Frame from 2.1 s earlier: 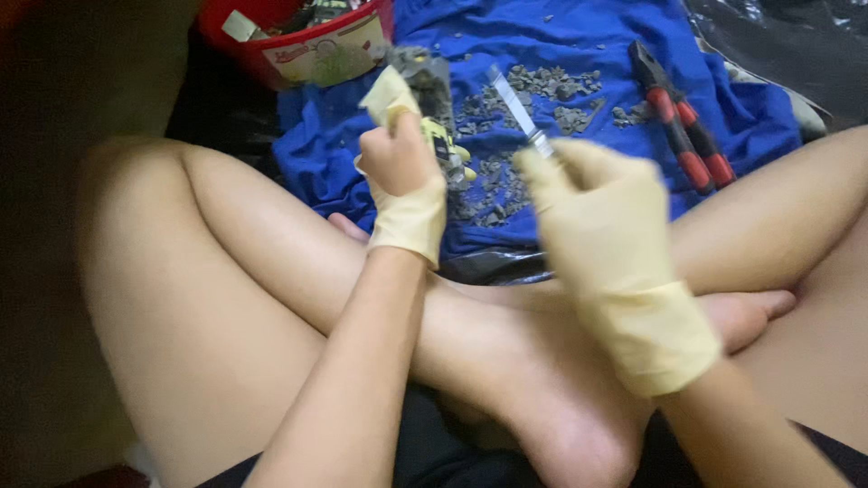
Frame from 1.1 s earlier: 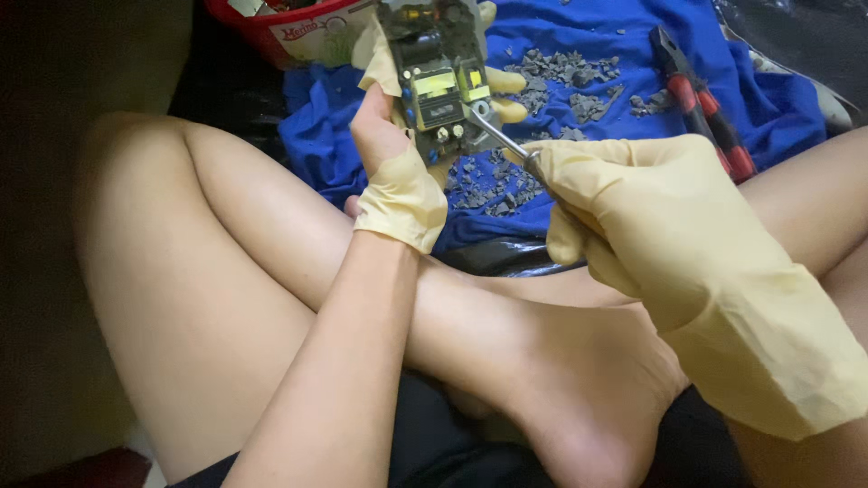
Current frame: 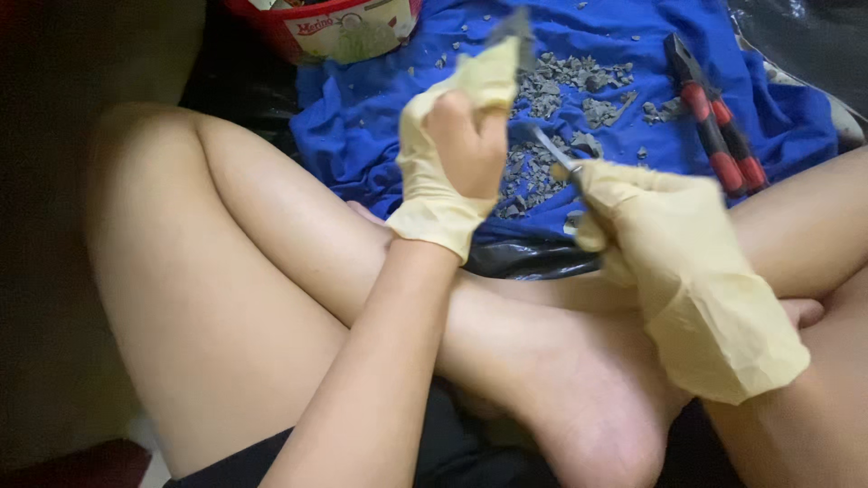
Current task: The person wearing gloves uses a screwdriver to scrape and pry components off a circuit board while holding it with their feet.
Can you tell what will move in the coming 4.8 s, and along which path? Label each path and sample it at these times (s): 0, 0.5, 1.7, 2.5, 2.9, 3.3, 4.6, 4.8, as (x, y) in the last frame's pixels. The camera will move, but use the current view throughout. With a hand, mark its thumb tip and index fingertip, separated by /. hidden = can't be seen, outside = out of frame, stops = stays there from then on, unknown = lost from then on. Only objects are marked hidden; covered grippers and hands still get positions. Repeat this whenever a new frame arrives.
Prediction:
circuit board with gray coating: (511, 61) (597, 100) (587, 80) (605, 98) (579, 77) (577, 72) stops
flathead screwdriver with amber handle: (576, 174) (567, 212) (585, 153) (588, 177) (585, 151) (580, 152) (671, 121) (640, 126)
left hand: (496, 86)/(495, 123) (593, 149)/(565, 129) (582, 126)/(553, 58) (585, 135)/(529, 144) (589, 130)/(543, 138) (577, 126)/(545, 82) (566, 115)/(527, 124) (571, 117)/(539, 79)
right hand: (584, 164)/(564, 181) (565, 211)/(573, 206) (601, 161)/(596, 159) (602, 164)/(589, 177) (610, 153)/(594, 170) (605, 159)/(605, 183) (709, 147)/(684, 140) (681, 139)/(653, 137)

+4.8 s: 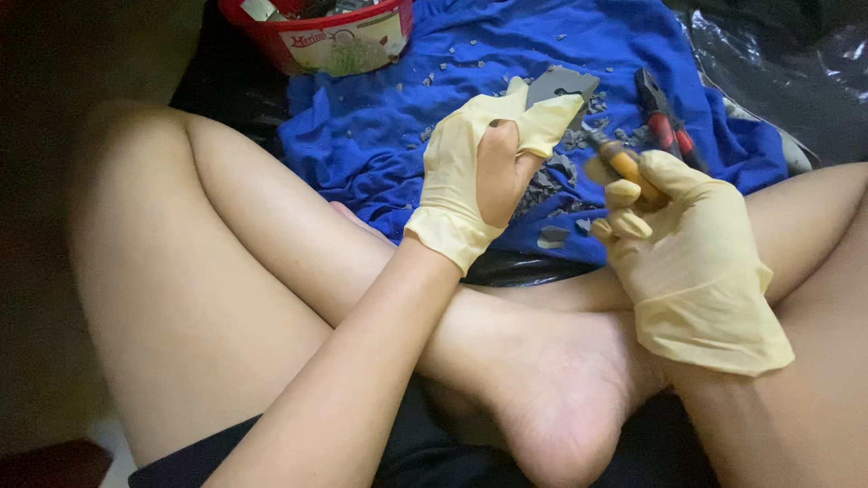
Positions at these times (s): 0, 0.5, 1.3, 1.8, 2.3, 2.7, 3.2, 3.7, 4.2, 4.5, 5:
circuit board with gray coating: (553, 91) (552, 93) (553, 93) (550, 94) (548, 92) (548, 91) (548, 88) (425, 133) (436, 148) (436, 148) (424, 114)
flathead screwdriver with amber handle: (608, 148) (607, 153) (610, 133) (606, 149) (590, 156) (589, 158) (594, 157) (533, 128) (545, 181) (576, 188) (574, 180)
left hand: (547, 137)/(519, 101) (543, 137)/(517, 106) (544, 140)/(517, 126) (548, 133)/(516, 133) (540, 132)/(513, 138) (544, 131)/(515, 139) (540, 138)/(511, 137) (396, 118)/(406, 142) (389, 126)/(409, 155) (389, 126)/(414, 156) (374, 110)/(422, 115)
right hand: (644, 161)/(619, 159) (641, 173)/(618, 167) (648, 160)/(622, 152) (641, 171)/(620, 168) (633, 167)/(602, 166) (631, 169)/(594, 169) (632, 175)/(602, 172) (568, 191)/(525, 159) (542, 236)/(518, 223) (555, 246)/(554, 227) (565, 239)/(550, 222)

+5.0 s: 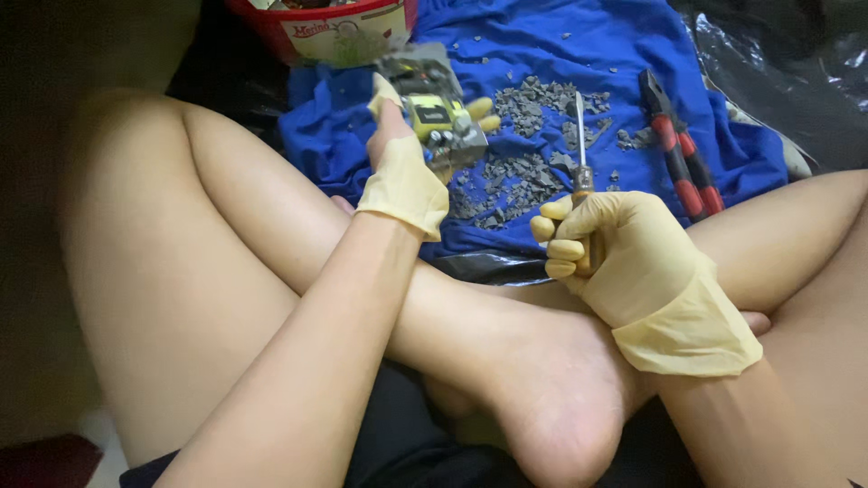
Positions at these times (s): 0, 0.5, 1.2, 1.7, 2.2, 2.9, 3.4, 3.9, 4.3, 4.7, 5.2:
circuit board with gray coating: (429, 108) (422, 83) (454, 95) (455, 93) (449, 93) (494, 112) (477, 110) (459, 100) (439, 112) (445, 146) (446, 147)
flathead screwdriver with amber handle: (582, 179) (582, 171) (561, 168) (542, 176) (537, 191) (553, 204) (551, 211) (561, 192) (544, 199) (535, 212) (530, 219)
left hand: (379, 103)/(426, 109) (370, 66)/(458, 51) (406, 68)/(426, 68) (409, 86)/(425, 84) (398, 79)/(404, 68) (459, 108)/(439, 126) (441, 98)/(446, 116) (425, 85)/(438, 95) (379, 96)/(447, 91) (388, 103)/(440, 106) (402, 120)/(435, 128)
right hand: (571, 237)/(556, 221) (566, 239)/(554, 226) (553, 232)/(532, 231) (551, 176)/(517, 232) (544, 185)/(522, 193) (556, 196)/(541, 229) (560, 206)/(523, 217) (575, 196)/(545, 208) (551, 203)/(531, 207) (540, 221)/(529, 214) (536, 225)/(522, 224)

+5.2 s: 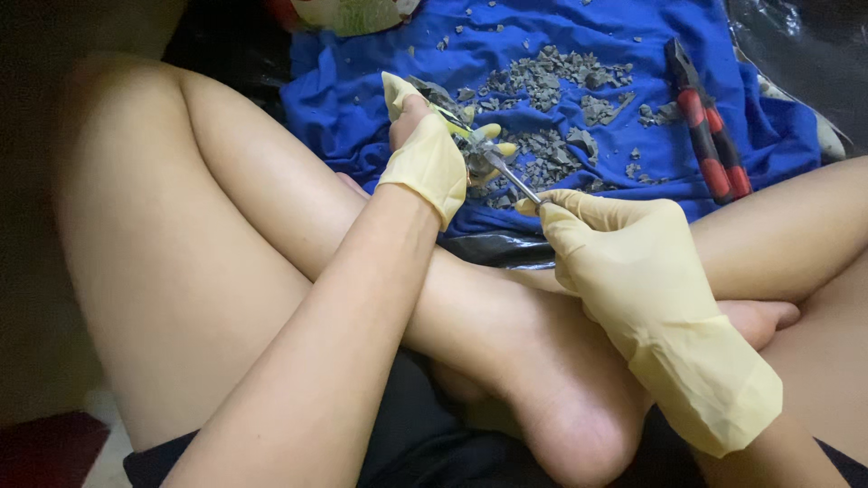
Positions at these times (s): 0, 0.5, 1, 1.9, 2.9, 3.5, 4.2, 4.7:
flathead screwdriver with amber handle: (541, 206) (539, 208) (535, 208) (526, 204) (567, 187) (544, 212) stops
left hand: (406, 98)/(440, 106) (417, 111)/(443, 121) (423, 113)/(443, 123) (424, 115)/(441, 127) (424, 114)/(450, 129) (423, 115)/(440, 133) (428, 119)/(448, 127) (420, 115)/(442, 129)
right hand: (548, 213)/(532, 211) (546, 219)/(527, 213) (539, 212)/(524, 214) (520, 220)/(531, 203) (566, 194)/(562, 193) (544, 232)/(547, 213) (540, 234)/(544, 217) (541, 237)/(547, 207)

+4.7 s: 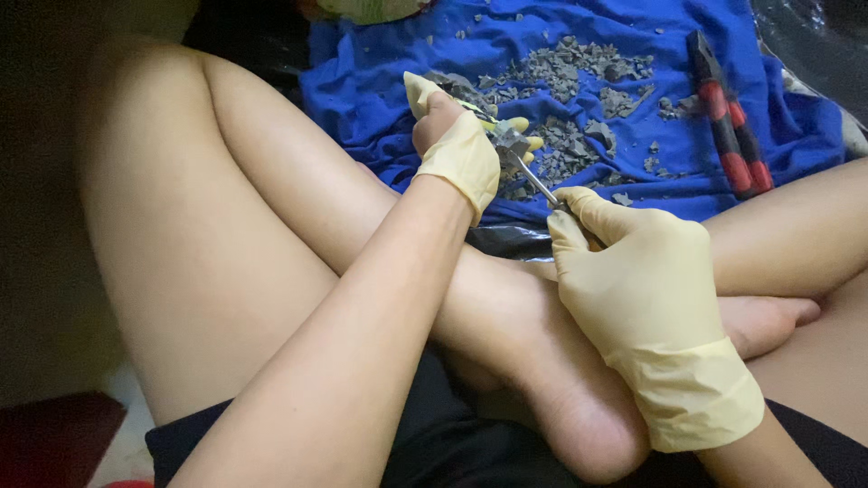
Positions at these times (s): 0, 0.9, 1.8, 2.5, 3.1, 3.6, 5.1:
flathead screwdriver with amber handle: (559, 206) (551, 202) (563, 195) (585, 208) (573, 207) (572, 216) (556, 208)
left hand: (435, 106)/(456, 120) (433, 111)/(452, 128) (433, 103)/(455, 119) (442, 108)/(459, 127) (444, 110)/(459, 126) (442, 112)/(460, 130) (415, 91)/(473, 120)
right hand: (559, 228)/(565, 199) (552, 226)/(551, 195) (562, 210)/(557, 188) (600, 223)/(570, 218) (571, 225)/(571, 208) (576, 242)/(569, 218) (554, 221)/(563, 212)

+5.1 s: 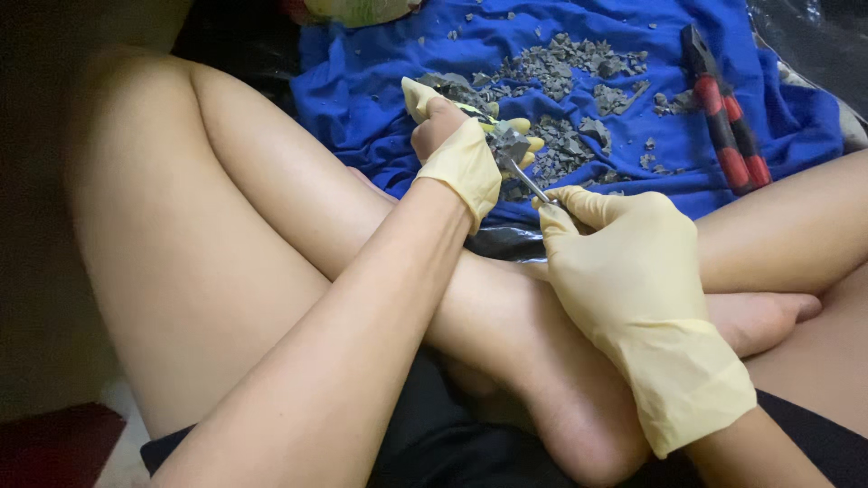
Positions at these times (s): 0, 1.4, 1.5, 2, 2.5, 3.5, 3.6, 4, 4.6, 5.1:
circuit board with gray coating: (477, 118) (471, 119) (466, 121) (471, 117) (477, 118) (500, 104) (509, 99) (522, 94) (525, 101) (475, 98)
flathead screwdriver with amber handle: (549, 203) (556, 195) (556, 197) (558, 209) (587, 191) (627, 166) (643, 155) (595, 122) (598, 119) (559, 157)
left hand: (406, 89)/(465, 117) (432, 109)/(456, 124) (429, 102)/(454, 119) (425, 107)/(450, 125) (425, 106)/(449, 125) (432, 56)/(468, 96) (452, 49)/(495, 86) (481, 75)/(505, 108) (491, 83)/(506, 113) (440, 77)/(471, 115)
right hand: (547, 216)/(557, 207) (567, 186)/(524, 209) (564, 192)/(523, 203) (565, 214)/(531, 217) (583, 202)/(585, 190) (632, 162)/(594, 206) (620, 158)/(605, 187) (553, 121)/(546, 170) (554, 130)/(551, 142) (560, 167)/(547, 138)

